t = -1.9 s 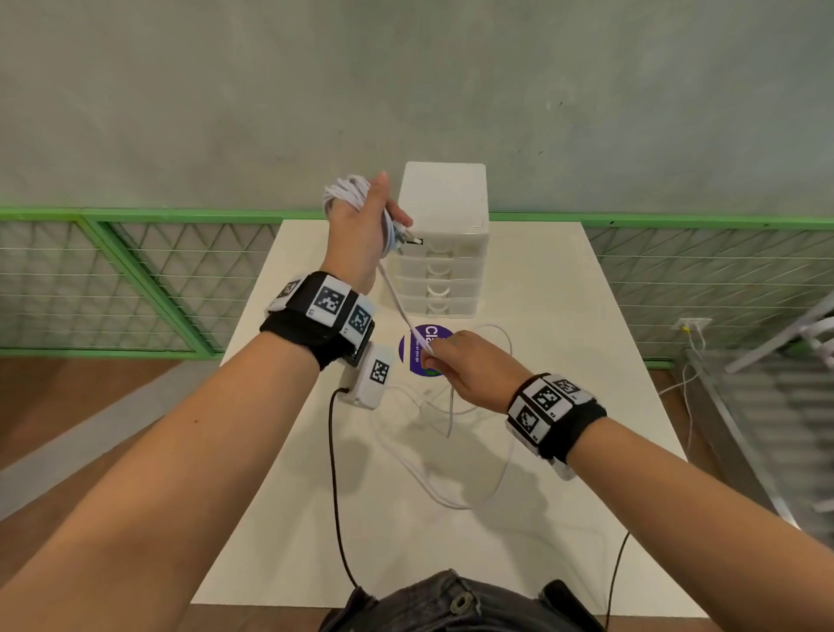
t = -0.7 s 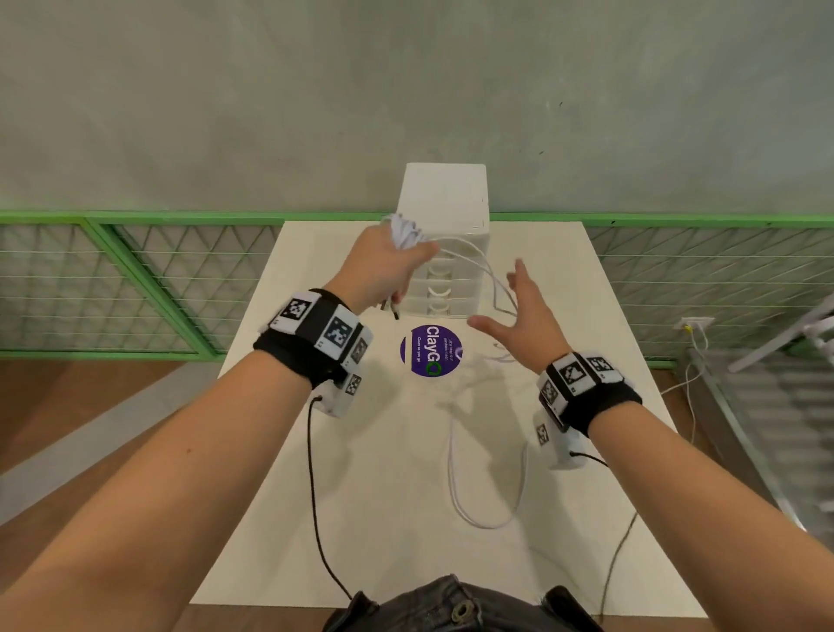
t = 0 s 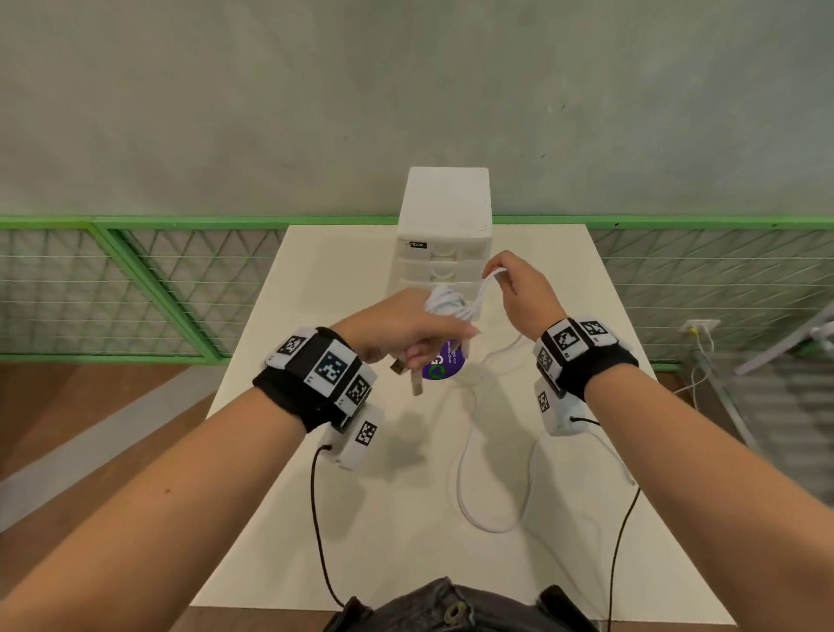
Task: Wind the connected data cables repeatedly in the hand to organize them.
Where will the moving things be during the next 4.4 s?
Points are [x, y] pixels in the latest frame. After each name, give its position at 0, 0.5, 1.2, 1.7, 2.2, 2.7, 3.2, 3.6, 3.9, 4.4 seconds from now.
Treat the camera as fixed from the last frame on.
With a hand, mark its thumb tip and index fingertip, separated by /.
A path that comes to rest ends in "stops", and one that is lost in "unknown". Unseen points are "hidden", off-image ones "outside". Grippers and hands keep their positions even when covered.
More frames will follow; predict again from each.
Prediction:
white data cable bundle: [446, 310] [449, 265] [395, 264] [440, 306] [427, 335] [428, 311] [369, 242] [362, 233] [384, 229] [434, 316]
left hand: [475, 335]/[445, 347] [469, 225]/[486, 228] [441, 280]/[428, 283] [471, 304]/[469, 318] [451, 330]/[475, 326] [444, 278]/[468, 272] [395, 217]/[394, 209] [414, 240]/[419, 224] [436, 251]/[430, 242] [454, 265]/[478, 329]
right hand: [500, 271]/[489, 277] [421, 340]/[423, 352] [434, 339]/[423, 350] [467, 281]/[449, 271] [447, 288]/[427, 289] [447, 335]/[441, 344] [439, 380]/[422, 379] [406, 369]/[417, 367] [436, 321]/[424, 333] [460, 271]/[447, 250]

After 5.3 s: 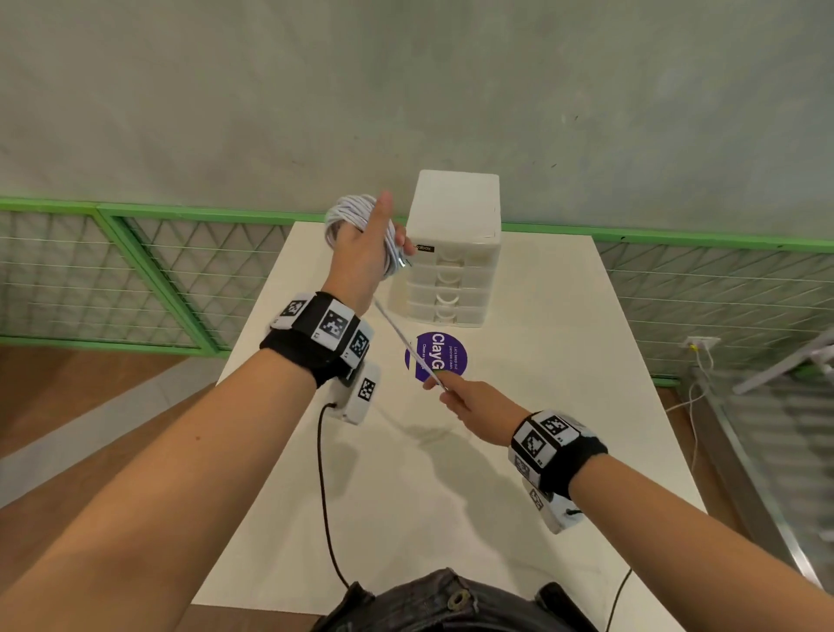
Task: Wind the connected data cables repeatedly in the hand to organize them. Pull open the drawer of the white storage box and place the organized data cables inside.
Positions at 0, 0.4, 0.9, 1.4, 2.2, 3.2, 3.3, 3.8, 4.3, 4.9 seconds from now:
white data cable bundle: [365, 229] [413, 303] [467, 313] [462, 304] [454, 331] [448, 310] [451, 309] [490, 283] [506, 286] [502, 283]
left hand: [387, 195]/[396, 221] [435, 267]/[428, 325] [495, 312]/[477, 335] [460, 289]/[419, 305] [474, 280]/[476, 290] [443, 270]/[445, 280] [450, 271]/[446, 281] [464, 270]/[464, 288] [448, 318]/[451, 323] [452, 323]/[451, 328]
right hand: [445, 390]/[426, 386] [463, 313]/[446, 311] [481, 304]/[464, 284] [508, 265]/[446, 280] [465, 281]/[451, 286] [485, 266]/[462, 286] [485, 261]/[460, 283] [492, 230]/[494, 229] [487, 233]/[494, 221] [488, 237]/[493, 224]

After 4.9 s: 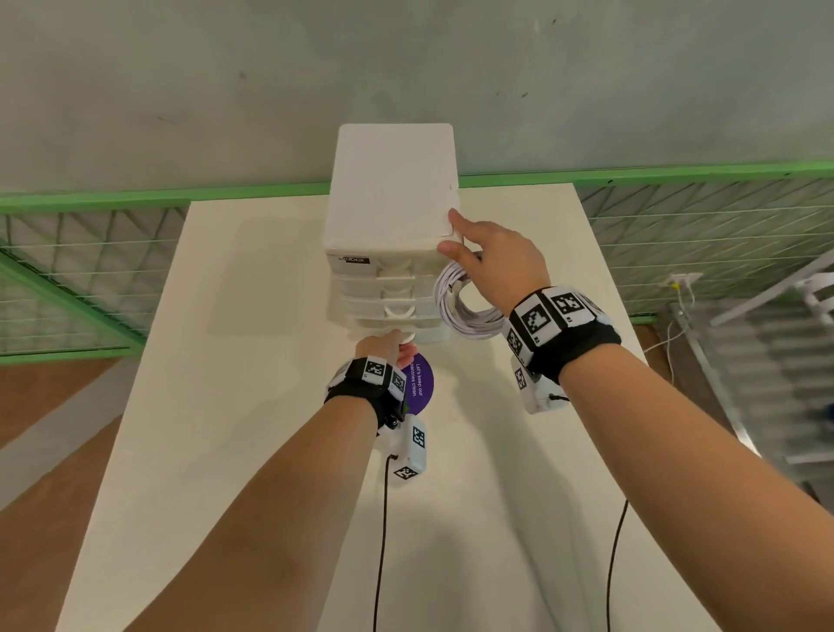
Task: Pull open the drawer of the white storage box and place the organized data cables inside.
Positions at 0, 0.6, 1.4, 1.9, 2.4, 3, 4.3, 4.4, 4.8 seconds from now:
white data cable bundle: [469, 300] [463, 300] [395, 358] [406, 357] [401, 362] [401, 354] [394, 345] [394, 342] [395, 334]
translucent plastic drawer: [397, 332] [398, 370] [400, 376] [400, 376] [400, 376] [401, 367] [397, 353] [397, 348] [400, 340]
left hand: [411, 334]/[409, 344] [406, 415]/[406, 419] [377, 360]/[362, 376] [429, 391]/[401, 325] [400, 358]/[398, 332] [368, 216]/[349, 204] [369, 213]/[354, 202] [369, 214]/[352, 203] [371, 218]/[359, 207]
right hand: [444, 238]/[450, 211] [446, 237]/[455, 212] [427, 311]/[416, 327] [421, 340]/[410, 334] [402, 406]/[396, 365] [393, 402]/[398, 384] [385, 384]/[387, 328] [388, 371]/[388, 325] [421, 362]/[419, 352]

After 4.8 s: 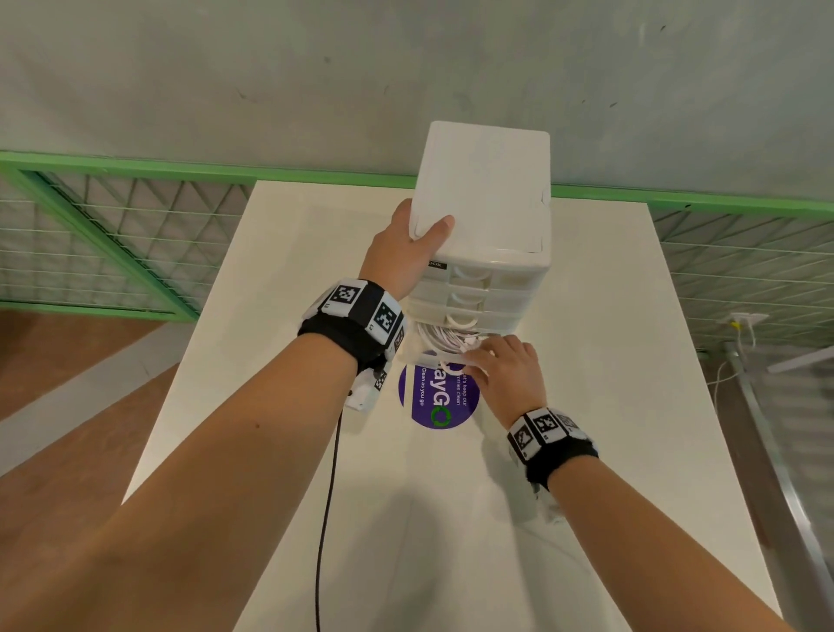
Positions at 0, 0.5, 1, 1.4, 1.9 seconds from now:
translucent plastic drawer: [450, 345] [457, 327] [458, 330] [459, 330] [448, 345]
left hand: [448, 218]/[433, 205] [446, 217]/[428, 205] [447, 218]/[429, 206] [447, 218]/[427, 208] [434, 234]/[413, 224]
right hand: [469, 372]/[469, 362] [471, 332]/[489, 348] [457, 339]/[467, 347] [459, 314]/[462, 336] [456, 348]/[459, 361]

